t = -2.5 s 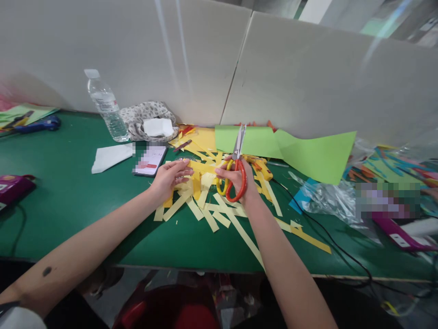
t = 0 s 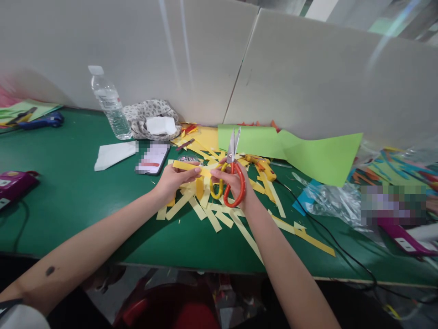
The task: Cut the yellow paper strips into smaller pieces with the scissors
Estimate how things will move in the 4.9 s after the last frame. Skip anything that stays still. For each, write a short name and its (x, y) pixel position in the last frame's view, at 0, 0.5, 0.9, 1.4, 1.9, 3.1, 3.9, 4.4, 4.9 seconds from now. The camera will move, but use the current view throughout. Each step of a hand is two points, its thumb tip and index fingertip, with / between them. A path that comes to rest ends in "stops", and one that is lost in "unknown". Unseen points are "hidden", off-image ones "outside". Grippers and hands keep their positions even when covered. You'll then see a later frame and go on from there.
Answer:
yellow paper strip: (192, 168) (191, 167) (200, 159) (197, 156) (191, 155) (196, 158) (196, 154) (193, 156) (191, 154)
left hand: (200, 171)/(198, 165) (207, 179)/(205, 172) (204, 174)/(200, 169) (203, 174)/(199, 169) (198, 168)/(194, 166) (202, 168)/(200, 171) (203, 161)/(199, 167) stops
right hand: (213, 169)/(221, 163) (209, 172)/(218, 164) (209, 174)/(218, 164) (205, 175)/(213, 166) (222, 168)/(226, 162) (228, 171)/(230, 163) (231, 166)/(241, 155) (233, 168)/(239, 158) (231, 169)/(237, 158)

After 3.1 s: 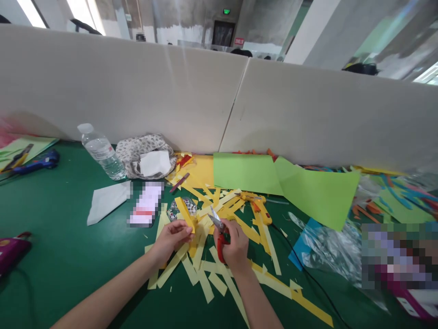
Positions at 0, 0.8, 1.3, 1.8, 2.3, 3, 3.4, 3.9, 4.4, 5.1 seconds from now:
red and yellow handled scissors: (221, 230) (227, 225) (226, 223) (225, 221) (220, 220) (216, 225) stops
yellow paper strip: (185, 214) (185, 212) (182, 215) (180, 212) (193, 199) (192, 199) (192, 204) (192, 206) (193, 197) (194, 198)
left hand: (191, 229)/(189, 229) (191, 225)/(188, 226) (190, 229)/(187, 230) (190, 225)/(186, 226) (202, 209)/(199, 210) stops
right hand: (219, 228)/(220, 221) (222, 221)/(231, 212) (224, 222)/(229, 211) (222, 223)/(228, 211) (213, 224)/(221, 210) (206, 229)/(216, 212) (204, 230)/(214, 213) (204, 230)/(214, 213) (204, 230)/(214, 217) (205, 229)/(214, 217)

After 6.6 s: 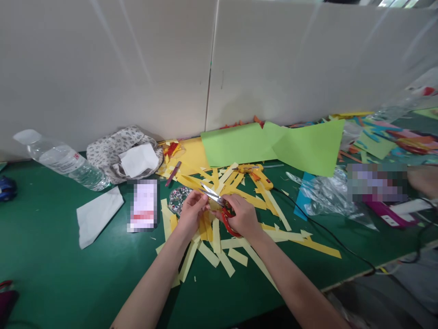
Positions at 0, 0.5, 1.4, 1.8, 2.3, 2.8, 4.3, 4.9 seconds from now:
red and yellow handled scissors: (223, 206) (223, 205) (224, 206) (224, 206) (224, 206) (235, 201) (242, 195) (242, 195)
yellow paper strip: (195, 185) (195, 185) (196, 186) (197, 184) (197, 184) (204, 188) (221, 189) (224, 188)
left hand: (207, 196)/(205, 197) (208, 197)/(205, 197) (210, 198)/(208, 199) (210, 198)/(208, 199) (210, 198)/(207, 199) (213, 198)/(208, 200) (219, 204)/(216, 198) (221, 206)/(214, 197)
right hand: (217, 211)/(220, 200) (216, 211)/(220, 200) (214, 214)/(220, 199) (214, 214)/(221, 201) (214, 213)/(221, 201) (222, 206)/(229, 195) (227, 201)/(231, 190) (227, 201)/(231, 190)

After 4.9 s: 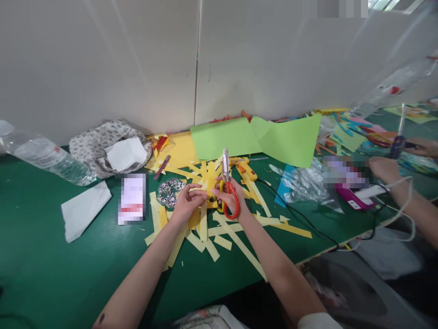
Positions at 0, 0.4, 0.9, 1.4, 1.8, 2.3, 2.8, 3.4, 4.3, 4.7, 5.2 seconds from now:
left hand: (207, 196)/(202, 187) (204, 191)/(201, 187) (207, 195)/(203, 189) (209, 197)/(204, 190) (209, 196)/(205, 190) (210, 197)/(205, 192) (209, 196)/(207, 190) (208, 195)/(206, 190) (210, 197)/(206, 189) (209, 197)/(204, 190) (208, 197)/(206, 195)

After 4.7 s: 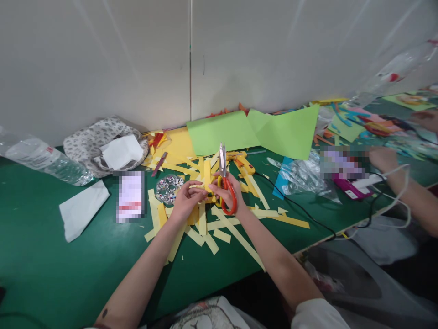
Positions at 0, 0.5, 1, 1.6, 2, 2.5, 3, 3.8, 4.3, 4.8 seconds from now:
red and yellow handled scissors: (223, 181) (222, 182) (223, 183) (224, 181) (234, 176) (239, 174) (233, 177) (228, 180) stops
yellow paper strip: (207, 176) (203, 175) (205, 208) (202, 204) (213, 185) (215, 182) (211, 190) (207, 200) stops
left hand: (206, 192)/(202, 185) (206, 192)/(204, 190) (204, 193)/(206, 191) (208, 194)/(206, 195) stops
right hand: (210, 186)/(214, 176) (209, 188)/(213, 178) (210, 188)/(212, 180) (210, 187)/(215, 178) (219, 178)/(226, 171) (225, 174)/(233, 169) (219, 181)/(224, 173) (215, 184)/(220, 176) stops

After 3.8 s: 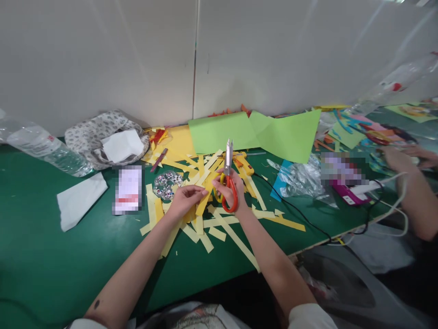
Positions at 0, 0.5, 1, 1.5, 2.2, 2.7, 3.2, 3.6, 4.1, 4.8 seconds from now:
red and yellow handled scissors: (227, 177) (224, 179) (224, 178) (225, 178) (223, 180) (226, 178) (230, 176) (230, 175) (218, 186) (220, 182)
yellow paper strip: (205, 196) (204, 198) (205, 198) (205, 202) (206, 204) (208, 198) (211, 196) (212, 195) (203, 188) (203, 183)
left hand: (207, 192)/(207, 193) (207, 193)/(206, 193) (208, 193)/(206, 191) (210, 199)/(210, 189) (210, 200)/(212, 188) (210, 202)/(213, 192) (210, 211)/(217, 191) (210, 210)/(216, 188) (207, 202)/(205, 176) (201, 191)/(199, 180)
right hand: (213, 181)/(218, 173) (212, 184)/(216, 174) (212, 183)/(216, 174) (211, 183)/(217, 173) (212, 184)/(216, 173) (215, 183)/(219, 172) (217, 181)/(222, 169) (218, 179)/(223, 169) (208, 191)/(211, 180) (208, 192)/(212, 179)

